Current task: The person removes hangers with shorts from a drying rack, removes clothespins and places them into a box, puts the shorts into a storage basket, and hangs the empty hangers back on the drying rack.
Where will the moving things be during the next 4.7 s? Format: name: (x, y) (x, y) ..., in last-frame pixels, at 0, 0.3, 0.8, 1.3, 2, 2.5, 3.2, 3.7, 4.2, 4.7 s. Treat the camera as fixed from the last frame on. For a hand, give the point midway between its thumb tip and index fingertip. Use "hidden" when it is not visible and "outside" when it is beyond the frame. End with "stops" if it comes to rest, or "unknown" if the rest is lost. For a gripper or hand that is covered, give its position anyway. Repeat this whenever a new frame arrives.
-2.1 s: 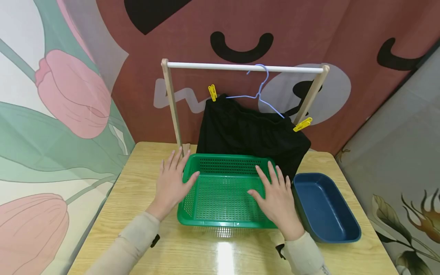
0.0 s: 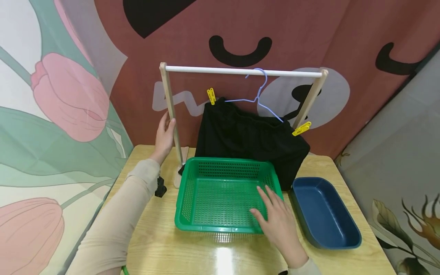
right hand: (256, 198) (257, 199) (258, 197) (260, 191) (273, 179) (287, 164) (308, 137) (301, 136) (300, 139) (306, 135)

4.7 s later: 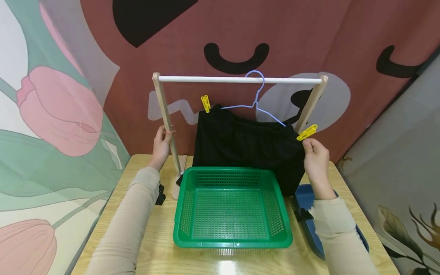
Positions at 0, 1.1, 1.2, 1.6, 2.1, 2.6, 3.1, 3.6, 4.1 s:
light blue wire hanger: (256, 104) (261, 108) (261, 113) (256, 132) (246, 152) (245, 152) (242, 154) (235, 162) (227, 164)
black shorts: (249, 147) (252, 153) (252, 156) (246, 168) (239, 182) (239, 182) (238, 182) (234, 185) (230, 187)
yellow clothespin: (307, 132) (327, 140) (327, 144) (316, 162) (306, 177) (305, 176) (302, 175) (298, 178) (289, 178)
yellow clothespin: (206, 104) (193, 111) (192, 116) (189, 132) (181, 153) (180, 153) (177, 156) (173, 170) (167, 177)
left hand: (172, 127) (172, 127) (171, 127) (166, 133) (159, 145) (169, 154) (175, 164) (177, 180) (172, 187)
right hand: (306, 142) (324, 152) (323, 157) (314, 175) (305, 189) (304, 188) (303, 188) (299, 189) (290, 187)

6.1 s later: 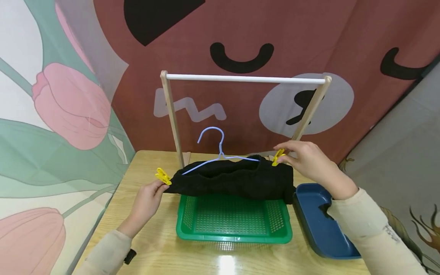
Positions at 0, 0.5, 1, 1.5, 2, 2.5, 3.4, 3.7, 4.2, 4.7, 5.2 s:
yellow clothespin: (278, 157) (275, 156) (275, 155) (287, 153) (303, 161) (316, 181) (317, 212) (316, 218) (316, 222) (316, 223) (314, 219)
right hand: (279, 156) (278, 156) (281, 154) (292, 156) (308, 162) (321, 181) (319, 208) (317, 214) (316, 220) (317, 218) (319, 210)

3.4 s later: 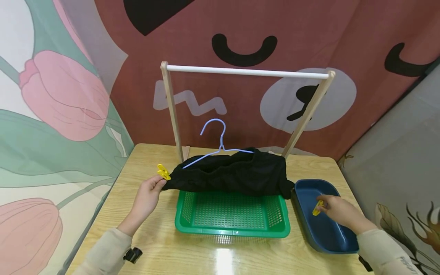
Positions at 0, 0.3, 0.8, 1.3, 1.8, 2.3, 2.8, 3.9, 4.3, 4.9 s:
yellow clothespin: (318, 208) (316, 214) (316, 218) (316, 219) (315, 215) stops
right hand: (318, 205) (316, 211) (315, 216) (315, 214) (318, 207) (310, 197) (292, 193) (236, 195) (214, 190) (190, 186)

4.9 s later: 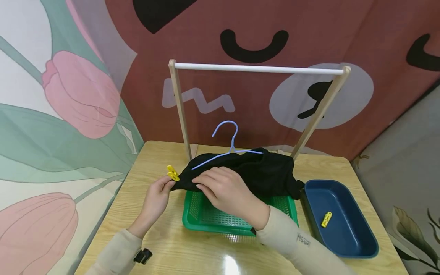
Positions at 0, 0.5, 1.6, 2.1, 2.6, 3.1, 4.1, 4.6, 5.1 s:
yellow clothespin: (173, 173) (171, 174) (169, 177) (166, 178) (175, 184) (193, 185) (252, 191) (280, 198) (302, 202)
right hand: (197, 185) (173, 176) (169, 179) (166, 178) (174, 186) (186, 187) (249, 193) (276, 199) (299, 202)

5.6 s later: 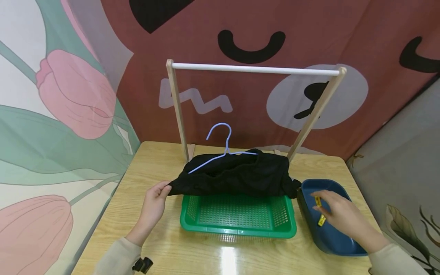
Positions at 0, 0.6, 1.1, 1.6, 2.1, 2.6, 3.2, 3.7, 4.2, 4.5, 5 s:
yellow clothespin: (318, 201) (331, 205) (335, 222) (334, 226) (334, 230) (334, 230) (334, 230) (334, 230) hidden hidden hidden
right hand: (315, 204) (328, 210) (331, 225) (331, 229) (331, 226) (333, 208) (321, 189) (309, 173) (293, 161) (282, 158) (278, 162)

